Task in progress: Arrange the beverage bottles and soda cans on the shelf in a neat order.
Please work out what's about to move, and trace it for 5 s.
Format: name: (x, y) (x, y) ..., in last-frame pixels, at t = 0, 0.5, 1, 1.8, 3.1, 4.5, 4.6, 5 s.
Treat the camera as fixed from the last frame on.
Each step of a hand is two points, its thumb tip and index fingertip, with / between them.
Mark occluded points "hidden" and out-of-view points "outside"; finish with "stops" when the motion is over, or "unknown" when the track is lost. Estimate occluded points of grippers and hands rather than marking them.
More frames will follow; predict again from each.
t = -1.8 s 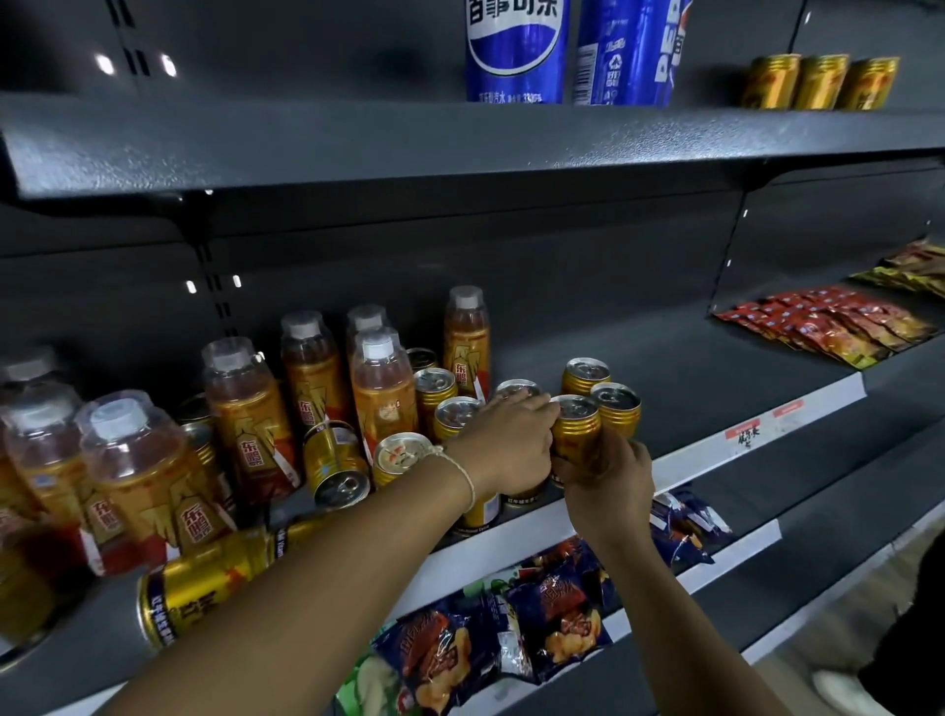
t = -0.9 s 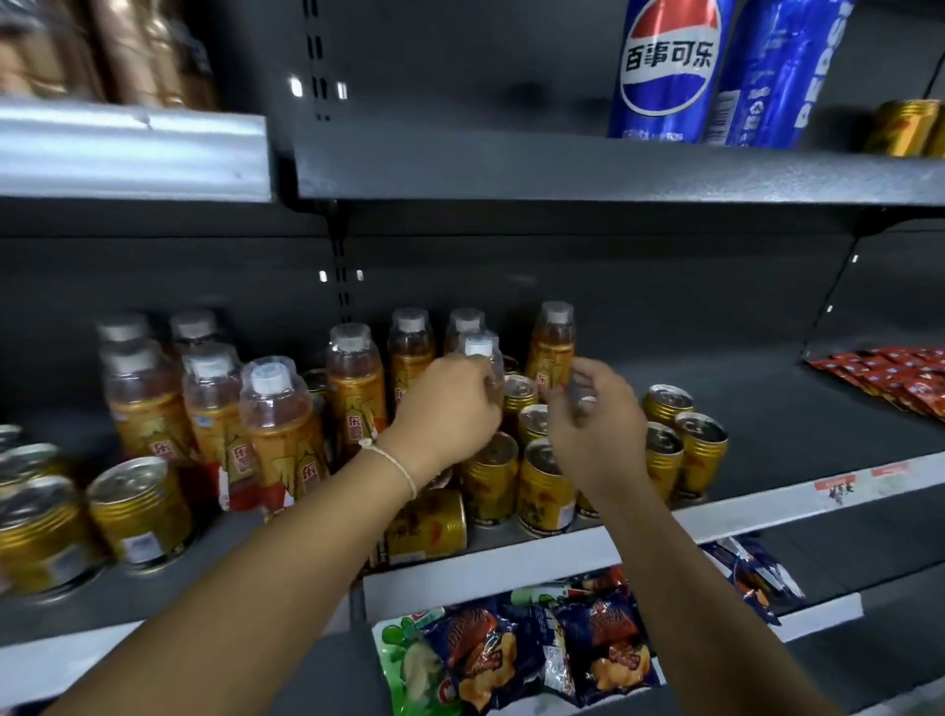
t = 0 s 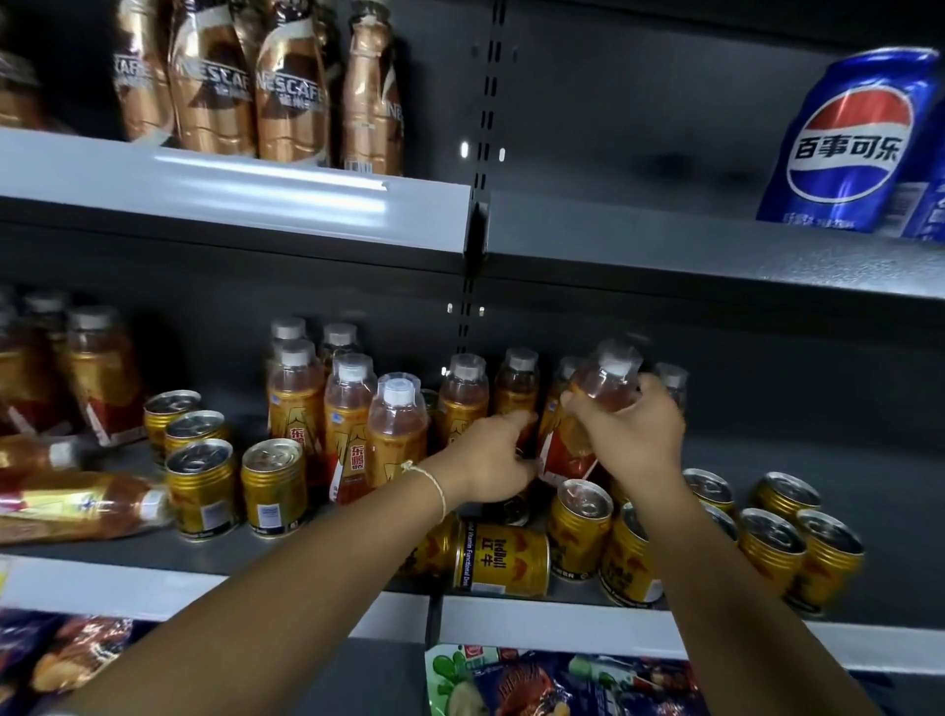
orange energy drink bottle with clear cap: (588, 415) (559, 397) (270, 439) outside outside outside stops
left hand: (543, 460)/(541, 419) (550, 477)/(529, 369) (311, 525)/(326, 429) outside outside outside outside outside
right hand: (565, 391)/(605, 387) (560, 349)/(593, 358) (358, 359)/(387, 382) outside outside outside outside outside

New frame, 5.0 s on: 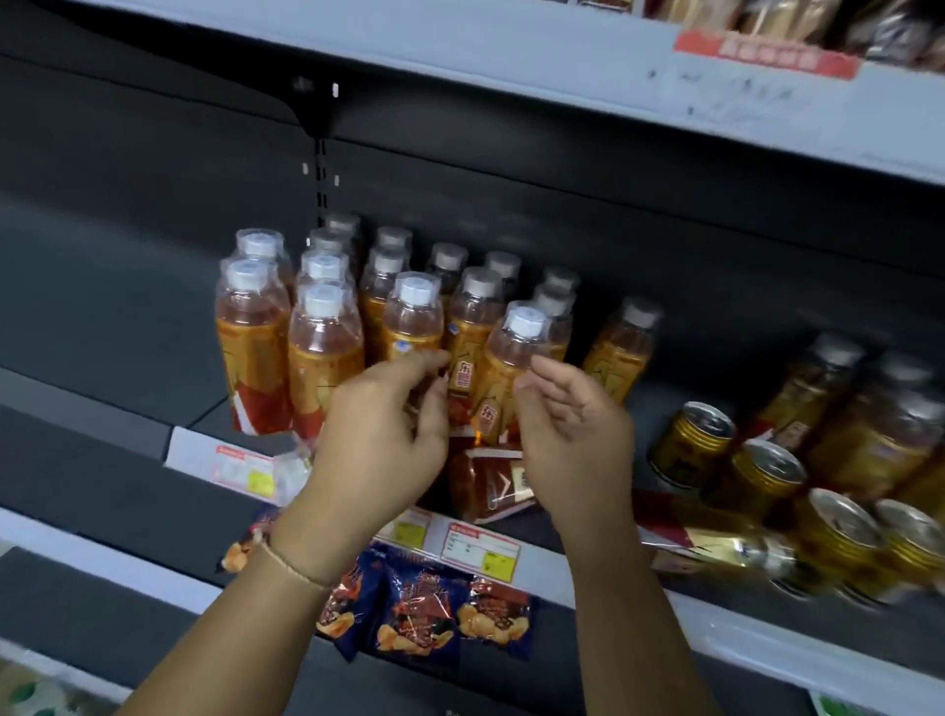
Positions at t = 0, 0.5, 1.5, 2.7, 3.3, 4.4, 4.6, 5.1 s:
gold Red Bull can: (691, 444) (691, 444) (690, 444) outside outside outside outside outside
left hand: (437, 385)/(446, 353) (624, 438)/(636, 383) (663, 438)/(648, 404) outside outside outside outside outside
right hand: (523, 383)/(531, 357) (710, 408)/(718, 381) (679, 435)/(697, 378) outside outside outside outside outside

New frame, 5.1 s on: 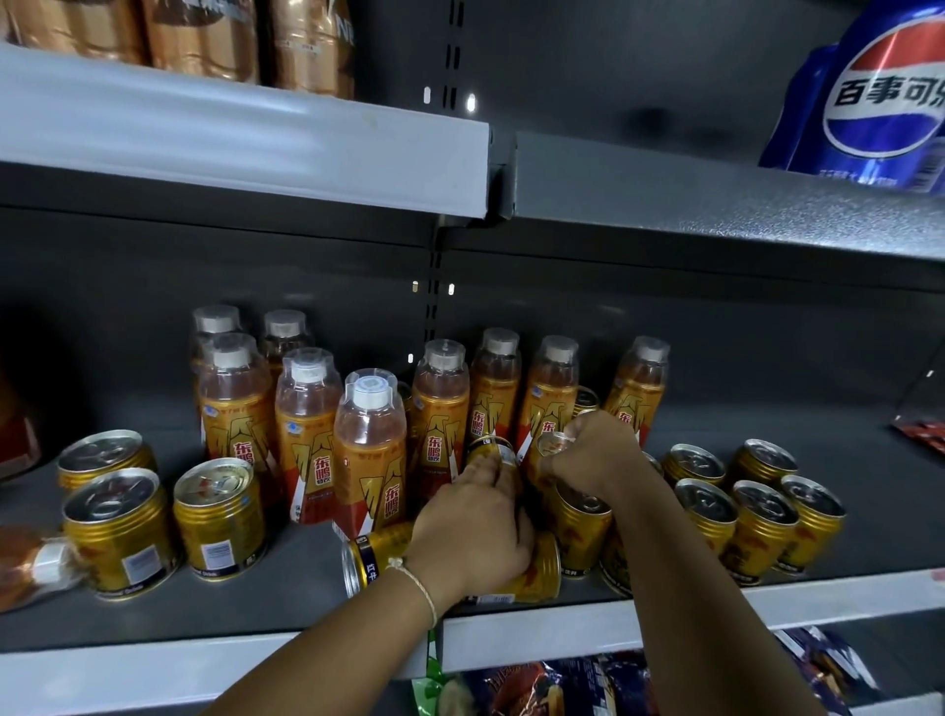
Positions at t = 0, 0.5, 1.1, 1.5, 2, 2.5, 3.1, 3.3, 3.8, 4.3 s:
orange energy drink bottle with clear cap: (548, 399) (548, 399) (548, 399) (553, 387) (621, 358) (591, 372) outside outside hidden outside
left hand: (530, 506)/(514, 447) (531, 514)/(519, 459) (526, 482)/(529, 470) (527, 448)/(527, 413) (548, 441)/(534, 398) (534, 431)/(520, 401) (32, 645)/(12, 594) outside outside outside
right hand: (542, 452)/(562, 445) (538, 458)/(565, 456) (542, 395)/(565, 406) (529, 381)/(553, 386) (608, 330)/(628, 318) (601, 328)/(635, 321) (204, 399)/(317, 390) outside outside outside

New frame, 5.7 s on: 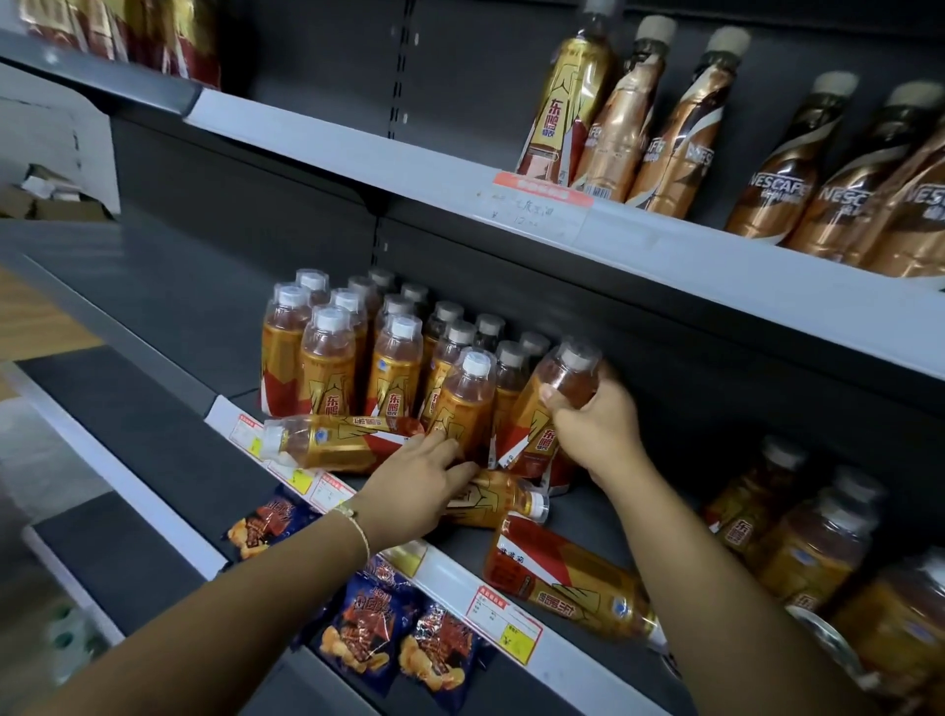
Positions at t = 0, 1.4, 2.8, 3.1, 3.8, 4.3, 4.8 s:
gold Red Bull can: (678, 551) (678, 551) (678, 551) (678, 551) (683, 538) (877, 515) outside
left hand: (440, 494)/(470, 464) (489, 473)/(490, 456) (644, 510)/(651, 461) (640, 511)/(631, 486) (628, 498)/(617, 470) (834, 581)/(822, 516) outside
right hand: (541, 389)/(558, 384) (517, 405)/(557, 394) (725, 476)/(745, 458) (697, 522)/(710, 498) (661, 520)/(689, 469) (874, 452)/(932, 448) outside

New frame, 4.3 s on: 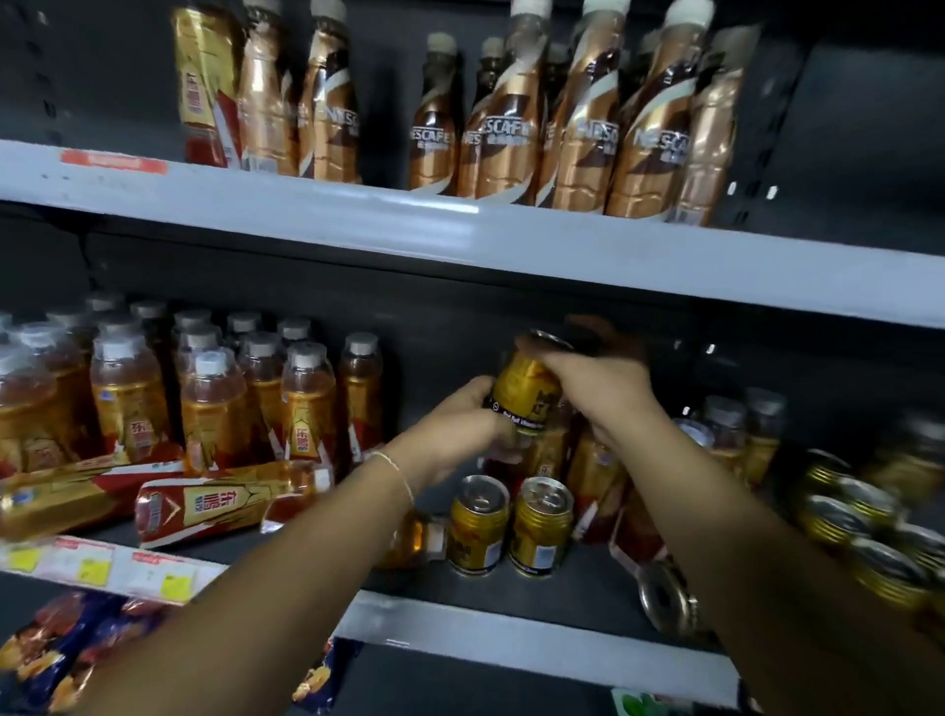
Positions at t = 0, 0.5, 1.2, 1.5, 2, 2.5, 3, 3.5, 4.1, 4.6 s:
orange energy drink bottle with clear cap: (908, 458) (908, 458) (908, 458) (908, 458) (908, 458) (908, 458) (895, 443) (890, 471) (887, 471) outside
gold Red Bull can: (529, 384) (755, 409) (897, 446) (866, 447) (821, 463) (808, 472) (832, 478) stops
left hand: (522, 445)/(519, 399) (794, 453)/(732, 450) (910, 482)/(852, 462) (817, 471)/(809, 473) (802, 487)/(782, 469) (786, 503)/(783, 491) (843, 495)/(832, 478) (915, 509)/(866, 463) (913, 509)/(863, 488) (923, 491)/(890, 457)
right hand: (515, 337)/(557, 321) (751, 351)/(748, 365) (858, 405)/(864, 398) (814, 410)/(824, 399) (771, 451)/(806, 445) (769, 464)/(789, 444) (862, 422)/(861, 425) (903, 442)/(924, 450) (873, 460)/(901, 450) outside

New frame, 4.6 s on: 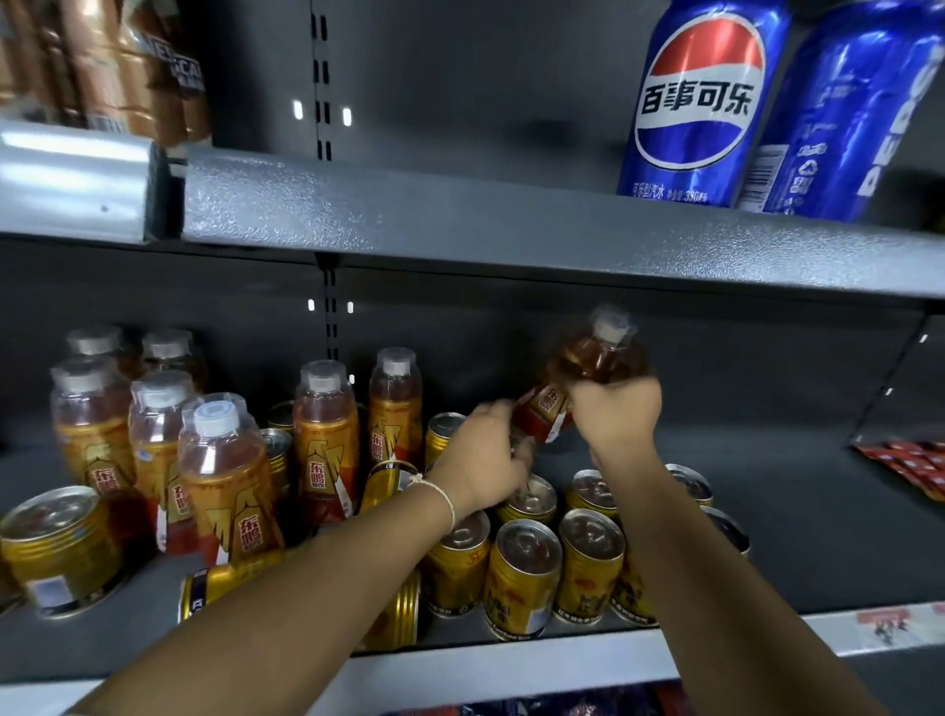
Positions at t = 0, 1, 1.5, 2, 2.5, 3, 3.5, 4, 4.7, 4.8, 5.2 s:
orange energy drink bottle with clear cap: (579, 376) outside outside outside outside outside outside stops
gold Red Bull can: outside outside outside outside outside outside outside outside outside outside (25, 446)
left hand: (533, 439)/(520, 407) outside/(6, 579) outside outside outside outside outside outside outside outside outside/(19, 506)
right hand: (550, 363)/(585, 346) (13, 390)/(122, 437) outside outside outside outside outside outside outside outside outside/(129, 370)

